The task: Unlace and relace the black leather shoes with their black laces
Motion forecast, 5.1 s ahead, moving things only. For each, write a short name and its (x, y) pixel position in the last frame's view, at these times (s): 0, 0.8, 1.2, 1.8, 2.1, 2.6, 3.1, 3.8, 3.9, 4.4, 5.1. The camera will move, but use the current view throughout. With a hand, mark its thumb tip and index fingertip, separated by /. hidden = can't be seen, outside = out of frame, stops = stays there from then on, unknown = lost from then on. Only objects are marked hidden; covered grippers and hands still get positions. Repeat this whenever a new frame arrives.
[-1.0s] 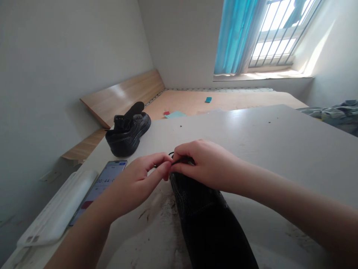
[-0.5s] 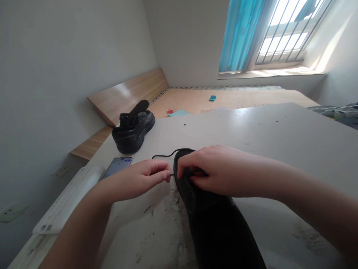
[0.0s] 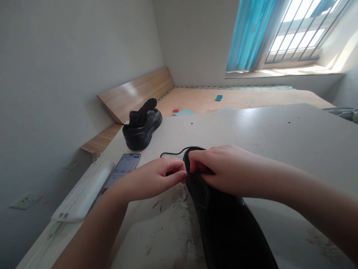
black shoelace: (178, 155) (178, 155) (202, 152) (195, 151) (191, 151) (206, 148) (200, 149) (196, 158) (196, 160) (203, 168) (205, 177)
left hand: (189, 174)/(182, 184) (190, 176)/(178, 184) (169, 167)/(168, 159) (180, 147)/(190, 142) (192, 156)/(192, 162) (195, 162)/(195, 158) (196, 162)/(194, 152) (196, 161)/(195, 160) (196, 159)/(196, 162) (203, 173)/(203, 166) (207, 176)/(208, 172)
right hand: (204, 174)/(199, 175) (199, 172)/(200, 179) (210, 121)/(215, 139) unknown

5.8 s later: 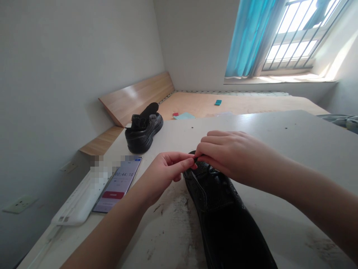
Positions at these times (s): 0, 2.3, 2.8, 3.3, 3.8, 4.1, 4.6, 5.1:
black leather shoe: (224, 211) (226, 221) (219, 212) stops
black shoelace: (198, 163) hidden (200, 121) (197, 130) (187, 157) (189, 151) (203, 171) (217, 173)
left hand: (197, 160)/(200, 160) (213, 202)/(211, 164) (202, 170)/(200, 160) (191, 154)/(191, 175) (172, 137)/(173, 157) (167, 135)/(165, 154) (113, 128)/(107, 137) (136, 127)/(134, 145)

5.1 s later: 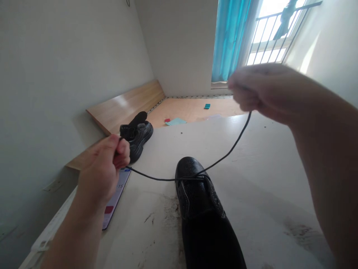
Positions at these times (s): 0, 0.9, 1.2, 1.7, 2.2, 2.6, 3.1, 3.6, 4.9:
black leather shoe: (205, 215) (205, 215) (205, 215) (202, 209) (205, 209) (208, 213) (207, 216) (208, 223) (212, 220)
black shoelace: (196, 176) (192, 179) (189, 179) (187, 178) (189, 178) (190, 180) (189, 179) (176, 189) (211, 185)
left hand: (119, 139)/(116, 157) (167, 182)/(154, 194) (169, 187)/(157, 199) (173, 188)/(162, 201) (178, 191)/(166, 204) (188, 198)/(173, 206) unknown
right hand: (233, 84)/(236, 95) (215, 190)/(230, 195) (214, 191)/(224, 192) (209, 185)/(203, 189) (217, 190)/(203, 188) (217, 190)/(210, 203) (211, 184)/(206, 196) (192, 200)/(192, 207) (197, 124)/(232, 161)

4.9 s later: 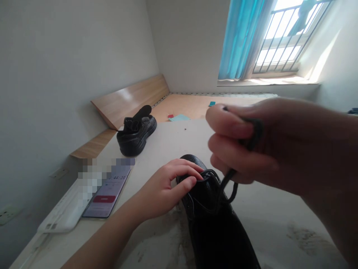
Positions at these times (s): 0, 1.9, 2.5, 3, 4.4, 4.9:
black leather shoe: (216, 217) (210, 213) (212, 213) (202, 215) stops
black shoelace: (227, 181) (216, 149) (210, 166) (195, 149) (192, 175) (191, 179)
left hand: (197, 178)/(203, 183) (194, 203)/(208, 154) (198, 191)/(199, 179) (184, 158)/(184, 164) (157, 142)/(160, 160) (96, 121)/(96, 134)
right hand: (213, 115)/(252, 156) (219, 98)/(220, 106) (205, 152)/(216, 160) (202, 122)/(198, 130) (207, 137)/(206, 143) (244, 79)/(223, 87)

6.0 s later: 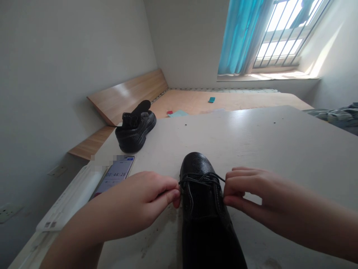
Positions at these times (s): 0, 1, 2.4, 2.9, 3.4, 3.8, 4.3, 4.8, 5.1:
black leather shoe: (208, 213) (208, 215) (208, 220) (208, 220) (208, 220) (208, 220) (205, 220) (207, 224) (207, 219)
black shoelace: (201, 179) (199, 180) (201, 180) (178, 180) (189, 181) (189, 177) (180, 149) (177, 160) (182, 165)
left hand: (177, 194)/(174, 214) (199, 205)/(177, 216) (183, 191)/(176, 193) (165, 165)/(155, 163) (177, 156)/(174, 153) (166, 148)/(174, 154) (188, 178)/(187, 194) (201, 185)/(188, 230) (203, 199)/(206, 196)
right hand: (224, 196)/(231, 213) (227, 194)/(209, 194) (240, 196)/(230, 205) (166, 159)/(170, 176) (172, 177)/(184, 167) (166, 175)/(185, 194) (164, 171)/(193, 195) unknown

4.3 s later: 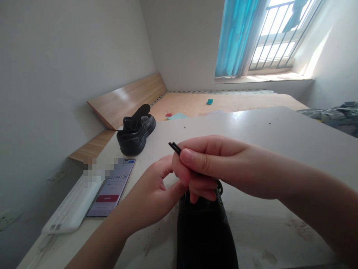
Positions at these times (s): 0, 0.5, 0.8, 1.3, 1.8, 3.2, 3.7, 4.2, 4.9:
black shoelace: (178, 150) (175, 159) (181, 164) (193, 180) (178, 188) (192, 154) (186, 166) (175, 160) (182, 172)
left hand: (187, 178)/(186, 192) (199, 183)/(188, 224) (201, 196)/(204, 194) (206, 217)/(211, 185) (210, 215)/(210, 192) (212, 199)/(208, 182) (201, 172)/(194, 198) (190, 162)/(196, 184) (196, 165)/(196, 189)
right hand: (165, 168)/(190, 189) (166, 177)/(194, 207) (185, 173)/(197, 196) (209, 188)/(206, 197) (178, 191)/(202, 212) (181, 125)/(177, 128) (175, 139)/(167, 109) (182, 159)/(193, 175) (173, 156)/(194, 167)

